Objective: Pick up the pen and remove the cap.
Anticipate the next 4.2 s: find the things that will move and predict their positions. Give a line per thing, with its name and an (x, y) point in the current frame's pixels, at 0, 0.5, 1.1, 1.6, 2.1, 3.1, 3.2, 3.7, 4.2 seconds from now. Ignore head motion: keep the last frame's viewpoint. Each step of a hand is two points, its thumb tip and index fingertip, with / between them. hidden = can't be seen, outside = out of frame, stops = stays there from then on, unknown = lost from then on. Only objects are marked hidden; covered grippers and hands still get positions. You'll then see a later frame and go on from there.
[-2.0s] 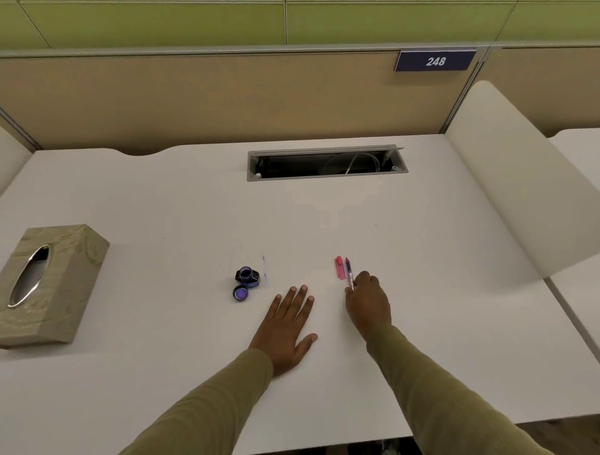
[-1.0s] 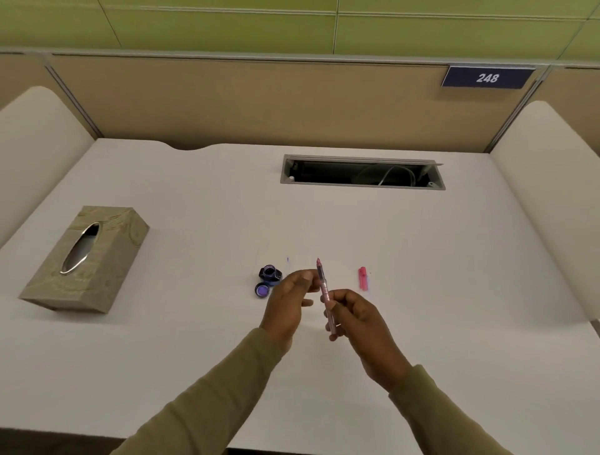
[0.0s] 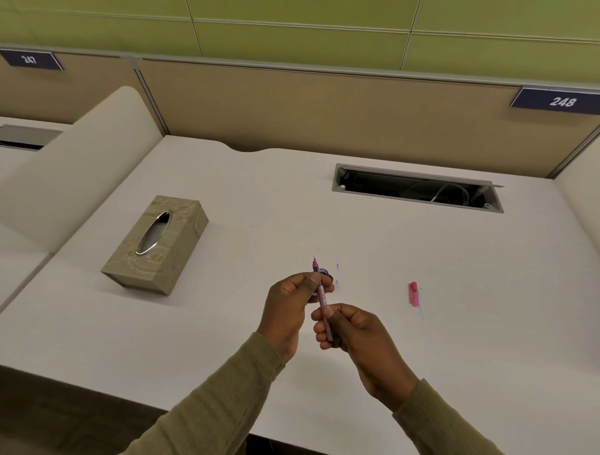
fountain pen nib section with orange-ended converter: (318, 274) (300, 269) (279, 270) (279, 269) (294, 269) (330, 272) (333, 273) (345, 285) (349, 286)
pinkish silver pen barrel: (326, 317) (304, 315) (275, 320) (276, 318) (292, 308) (344, 320) (348, 319) (369, 336) (390, 341)
left hand: (312, 277)/(330, 282) (298, 275)/(312, 281) (277, 273)/(292, 279) (276, 274)/(291, 279) (290, 273)/(307, 278) (325, 277)/(342, 279) (328, 277)/(345, 280) (337, 275)/(352, 279) (337, 269)/(352, 270)
right hand: (329, 307)/(312, 317) (315, 296)/(285, 319) (287, 306)/(271, 311) (290, 303)/(271, 311) (296, 309)/(290, 305) (342, 310)/(325, 305) (344, 312)/(329, 312) (360, 322)/(341, 324) (379, 331)/(366, 329)

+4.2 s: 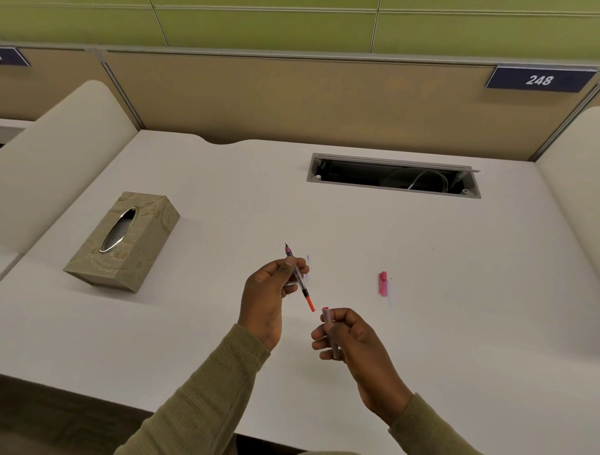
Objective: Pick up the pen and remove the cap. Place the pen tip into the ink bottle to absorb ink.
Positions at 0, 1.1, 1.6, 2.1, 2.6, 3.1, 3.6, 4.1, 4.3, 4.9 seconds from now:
fountain pen nib section with orange-ended converter: (300, 279) (312, 307) (313, 309) (313, 308) (299, 284) (293, 252) (289, 254) stops
pinkish silver pen barrel: (332, 334) (399, 299) (395, 301) (393, 306) (391, 313) hidden hidden hidden hidden hidden
left hand: (288, 261)/(303, 262) (304, 289)/(316, 293) (306, 290)/(318, 294) (305, 289)/(317, 292) (286, 276)/(297, 273) (265, 246)/(269, 244) (288, 258)/(291, 256) (288, 261)/(290, 256) stops
right hand: (332, 323)/(320, 321) (398, 302)/(400, 301) (397, 304)/(401, 300) (374, 302)/(373, 301) (323, 300)/(313, 298) (310, 241)/(307, 240) (296, 241)/(292, 241) stops

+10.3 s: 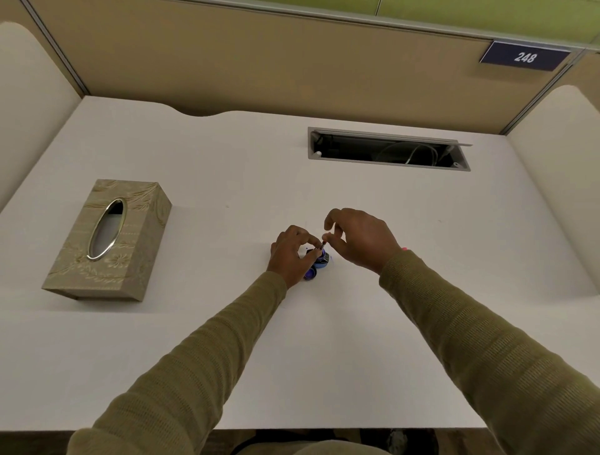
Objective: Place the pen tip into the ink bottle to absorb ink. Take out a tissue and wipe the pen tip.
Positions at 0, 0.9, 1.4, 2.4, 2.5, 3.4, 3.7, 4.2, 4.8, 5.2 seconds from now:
left hand: (320, 252)/(321, 246) (319, 251)/(320, 247) (318, 251)/(319, 247) (321, 251)/(323, 247) (321, 250)/(323, 244) (178, 224)/(179, 221) (99, 225)/(100, 222) (107, 232)/(121, 217) (111, 222)/(113, 213) (108, 222)/(102, 220)
right hand: (327, 232)/(329, 228) (330, 231)/(328, 228) (331, 233)/(330, 231) (333, 240)/(332, 238) (336, 240)/(335, 239) (340, 246)/(342, 247) stops

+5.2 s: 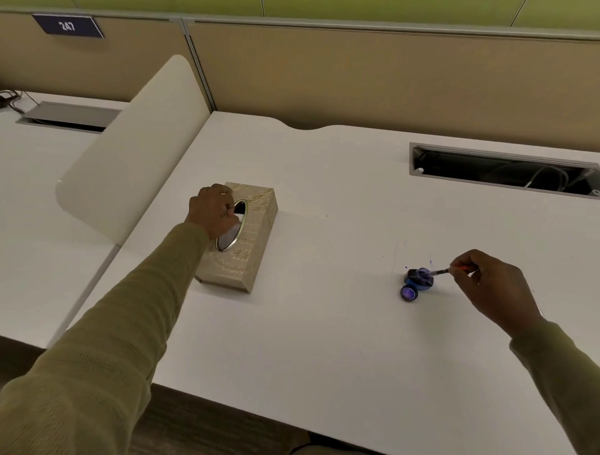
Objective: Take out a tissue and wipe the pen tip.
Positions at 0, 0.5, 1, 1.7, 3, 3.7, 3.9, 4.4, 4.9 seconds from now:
fountain pen nib section with orange-ended converter: (442, 271) (443, 271) (443, 270) (442, 270) (451, 278) (446, 282) (452, 287) (455, 295) (452, 282)
white tissue: hidden (229, 218) (229, 219) (241, 196) (404, 284) (412, 267) (420, 267) (422, 266) (382, 255)
left hand: (232, 220)/(229, 217) (227, 219)/(226, 212) (229, 206)/(225, 210) (219, 174)/(219, 184) (382, 256)/(382, 258) (405, 283)/(416, 265) (419, 284)/(421, 269) (413, 275)/(420, 268) (377, 260)/(377, 249)
right hand: (456, 272)/(455, 272) (458, 271)/(457, 271) (457, 270)/(456, 271) (456, 269)/(456, 270) (477, 282)/(471, 284) (471, 288)/(465, 290) (468, 290)/(461, 293) (464, 294)/(455, 297) (477, 291)/(466, 292)

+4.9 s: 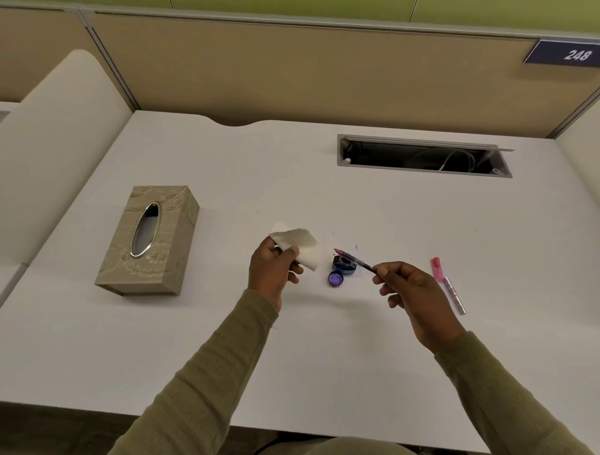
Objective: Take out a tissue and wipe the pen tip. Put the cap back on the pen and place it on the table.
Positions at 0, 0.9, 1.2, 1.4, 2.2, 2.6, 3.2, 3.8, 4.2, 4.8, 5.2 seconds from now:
fountain pen nib section with orange-ended converter: (362, 264) (338, 267) (351, 276) (361, 282) (379, 273) (382, 273) (391, 274) (397, 276) (403, 273) (386, 263) (379, 262)
pinkish silver pen barrel: (456, 296) (456, 296) (456, 296) (456, 296) (456, 296) (456, 296) (456, 293) (455, 291) (443, 302) (417, 298) (406, 296)
white tissue: (299, 246) (337, 266) (339, 267) (336, 263) (324, 271) (351, 268) (360, 263) (367, 268) (370, 264) (352, 257) (344, 257)
left hand: (294, 251)/(294, 240) (331, 275)/(337, 266) (330, 267)/(335, 267) (325, 262)/(330, 261) (335, 269)/(320, 269) (374, 264)/(375, 266) (382, 261)/(382, 265) (390, 263)/(386, 267) (394, 258)/(391, 263) (376, 250)/(375, 253) (368, 248)/(367, 252)
right hand: (382, 270)/(374, 272) (368, 282)/(362, 282) (366, 284)/(361, 286) (369, 283)/(364, 285) (391, 283)/(384, 282) (395, 285)/(387, 283) (444, 287)/(449, 282) (458, 298)/(460, 298) (447, 311)/(446, 305) (422, 306)/(420, 301) (411, 304)/(409, 299)

